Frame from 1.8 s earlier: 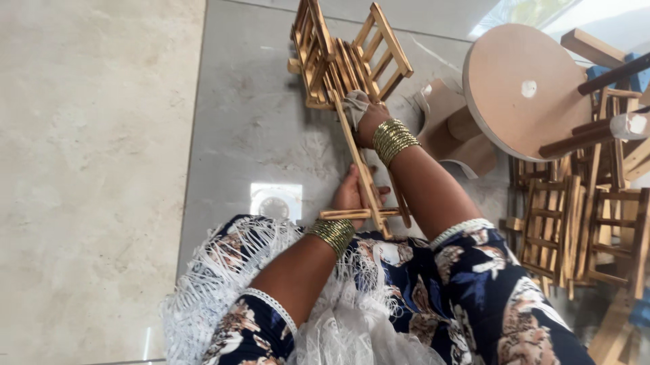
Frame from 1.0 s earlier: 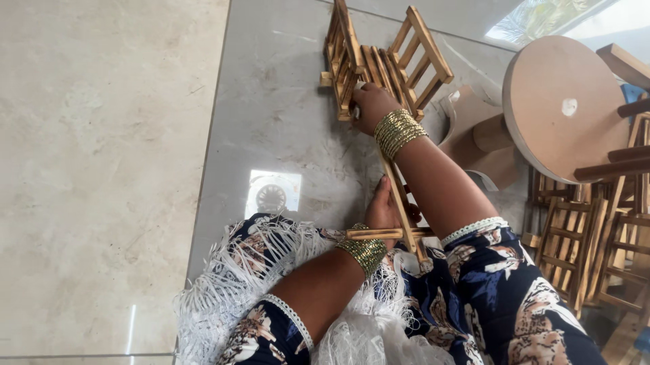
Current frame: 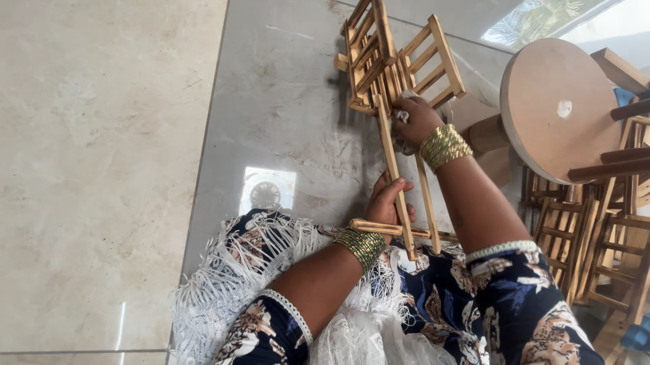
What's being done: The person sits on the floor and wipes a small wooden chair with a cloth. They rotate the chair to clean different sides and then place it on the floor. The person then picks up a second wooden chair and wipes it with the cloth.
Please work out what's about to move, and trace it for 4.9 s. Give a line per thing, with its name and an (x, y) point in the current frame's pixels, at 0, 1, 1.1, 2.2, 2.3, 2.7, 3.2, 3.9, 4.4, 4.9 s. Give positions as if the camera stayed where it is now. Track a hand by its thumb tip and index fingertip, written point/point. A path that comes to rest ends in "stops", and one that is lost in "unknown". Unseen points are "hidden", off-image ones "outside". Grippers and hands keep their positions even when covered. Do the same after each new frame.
small slatted wooden cart with long poles: (387, 93) (395, 91) (403, 81) (386, 66) (385, 67) (386, 94) (381, 89) stops
off-white wiping cloth: (404, 115) (402, 132) (400, 122) (369, 82) (372, 88) (393, 190) (375, 191) (383, 186) (383, 212) (390, 217)
left hand: (402, 180)/(399, 168) (384, 157)/(394, 158) (390, 158)/(386, 151) (376, 151)/(382, 152) (372, 150)/(380, 153) (373, 150)/(392, 159) (343, 157)/(368, 166) (344, 157)/(365, 155) (337, 166)/(371, 160) (332, 167)/(366, 164)
right hand: (399, 121)/(399, 100) (393, 144)/(390, 123) (388, 130)/(391, 111) (374, 90)/(378, 74) (379, 96)/(381, 81) (418, 207)/(411, 191) (390, 195)/(389, 182) (374, 214)/(368, 193) (392, 235)/(385, 209) (396, 235)/(395, 209)

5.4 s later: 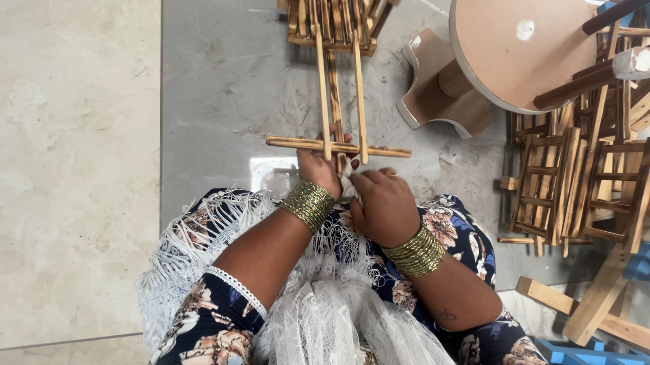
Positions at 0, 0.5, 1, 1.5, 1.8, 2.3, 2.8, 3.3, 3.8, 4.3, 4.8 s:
small slatted wooden cart with long poles: (335, 41) (337, 39) (336, 41) (331, 41) (333, 40) (330, 39) (333, 35) (338, 59) (314, 63) (301, 72) (294, 89)
off-white wiping cloth: (349, 182) (352, 177) (354, 172) (337, 160) (373, 157) (358, 159) (382, 159) (434, 177) (360, 199) (361, 156) (342, 143)
left hand: (303, 137)/(334, 130) (303, 133)/(334, 129) (299, 135)/(331, 128) (293, 132)/(325, 127) (297, 132)/(328, 126) (289, 129)/(320, 124) (288, 119)/(321, 121) (293, 108)/(307, 93) (318, 117)/(284, 94) (239, 94)/(258, 94) (209, 90)/(234, 110)
right hand: (357, 203)/(350, 175) (345, 184)/(338, 157) (374, 176)/(364, 162) (347, 191)/(331, 182) (390, 146)/(382, 137) (364, 162)/(362, 143) (385, 165)/(381, 146) (402, 167)/(430, 153) (350, 197)/(355, 185) (366, 152)/(374, 144) (344, 138)/(346, 123)

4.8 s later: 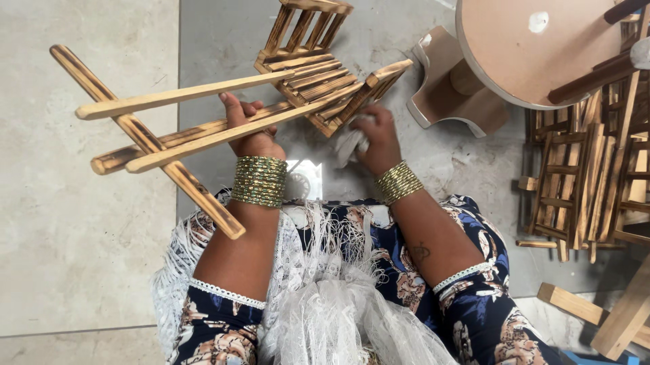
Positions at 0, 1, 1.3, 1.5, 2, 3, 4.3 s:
small slatted wooden cart with long poles: (303, 91) (313, 93) (316, 92) (315, 91) (319, 85) (309, 95) (312, 96)
off-white wiping cloth: (351, 144) (383, 126) (369, 130) (389, 120) (383, 91) (352, 127) (355, 136)
left hand: (221, 95)/(245, 113) (232, 97)/(253, 106) (231, 97)/(255, 106) (230, 97)/(255, 104) (256, 100)/(266, 102) (325, 113)/(265, 103) (320, 112)/(268, 107)
right hand: (353, 139)/(355, 123) (392, 117)/(394, 109) (378, 121)/(386, 101) (389, 118)/(397, 101) (381, 110)/(374, 84) (348, 130)/(353, 117) (350, 146)/(368, 123)

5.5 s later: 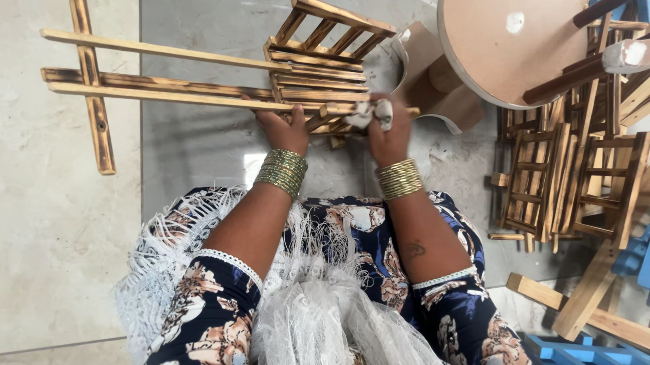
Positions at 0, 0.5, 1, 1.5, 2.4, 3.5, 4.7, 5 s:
small slatted wooden cart with long poles: (288, 87) (288, 90) (287, 93) (291, 92) (296, 92) (299, 95) (283, 87) (280, 88)
off-white wiping cloth: (369, 115) (349, 131) (361, 130) (338, 132) (346, 128) (393, 133) (354, 149) (340, 152)
left hand: (300, 105)/(244, 95) (296, 106)/(259, 94) (296, 104)/(272, 95) (301, 106)/(273, 92) (311, 109)/(282, 97) (322, 101)/(286, 104) (293, 98)/(263, 99) (288, 94)/(258, 100)
right hand: (377, 101)/(384, 91) (352, 137)/(347, 113) (360, 127)/(365, 109) (354, 123)/(355, 111) (346, 116)/(348, 103) (379, 135)/(402, 127) (391, 131)/(393, 115) (365, 147)/(366, 134)

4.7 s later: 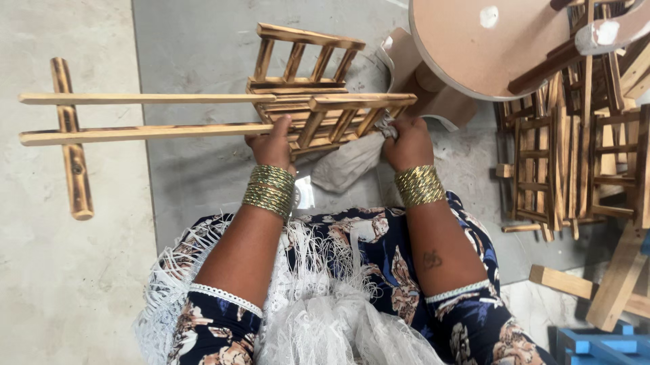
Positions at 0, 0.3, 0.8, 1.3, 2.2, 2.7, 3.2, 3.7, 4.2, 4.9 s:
small slatted wooden cart with long poles: (276, 109) (274, 110) (275, 113) (274, 110) (310, 111) (322, 112) (318, 100) (330, 110) (325, 108) (331, 110)
off-white wiping cloth: (353, 159) (341, 164) (350, 157) (346, 154) (374, 119) (400, 112) (357, 108) (368, 103) (387, 103) (375, 107)
left hand: (287, 118)/(260, 123) (282, 116)/(255, 125) (284, 119)/(258, 128) (282, 110)/(255, 123) (294, 117)/(272, 111) (314, 127)/(281, 108) (307, 120)/(279, 112) (312, 133)/(283, 116) (311, 133)/(285, 120) (317, 133)/(292, 120)
right hand: (388, 137)/(387, 121) (364, 156)/(364, 142) (381, 137)/(381, 120) (371, 131)/(374, 115) (372, 119)/(388, 104) (410, 104)/(430, 91) (349, 134)/(342, 110) (353, 121)/(365, 98) (392, 106)/(397, 89) (376, 114)/(381, 98)

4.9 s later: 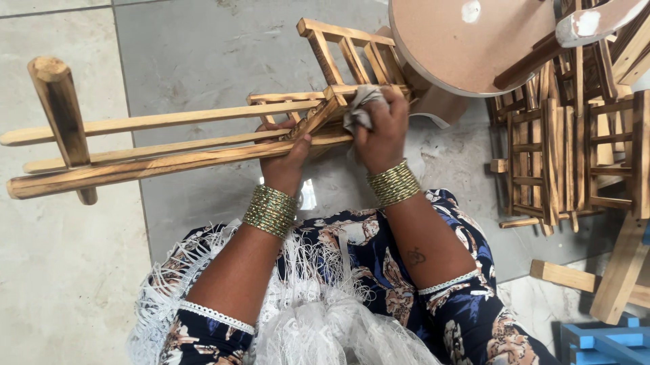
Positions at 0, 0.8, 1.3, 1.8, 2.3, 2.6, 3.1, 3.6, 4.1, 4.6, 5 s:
small slatted wooden cart with long poles: (319, 114) (304, 105) (237, 105) (226, 112) (237, 108) (237, 106) (263, 97) (253, 97) (284, 95) (311, 93) (294, 96)
off-white wiping cloth: (363, 108) (409, 95) (363, 109) (356, 123) (363, 105) (348, 150) (339, 124) (343, 108) (350, 119) (325, 123) (375, 100)
left hand: (306, 138)/(280, 126) (288, 128)/(268, 122) (228, 123)/(230, 126) (212, 127)/(218, 127) (222, 126)/(226, 127) (223, 121)/(231, 120) (253, 106)/(252, 105) (244, 107)/(257, 106) (278, 115)/(276, 110) (301, 122)/(288, 113) (288, 118)/(275, 114)
right hand: (364, 116)/(367, 100) (417, 99)/(426, 86) (380, 113)/(381, 97) (349, 136)/(357, 110) (354, 115)/(367, 96) (350, 149)/(346, 128) (341, 138)/(338, 113) (346, 129)/(342, 105) (349, 122)/(352, 107) (332, 138)/(321, 111) (368, 110)/(381, 86)

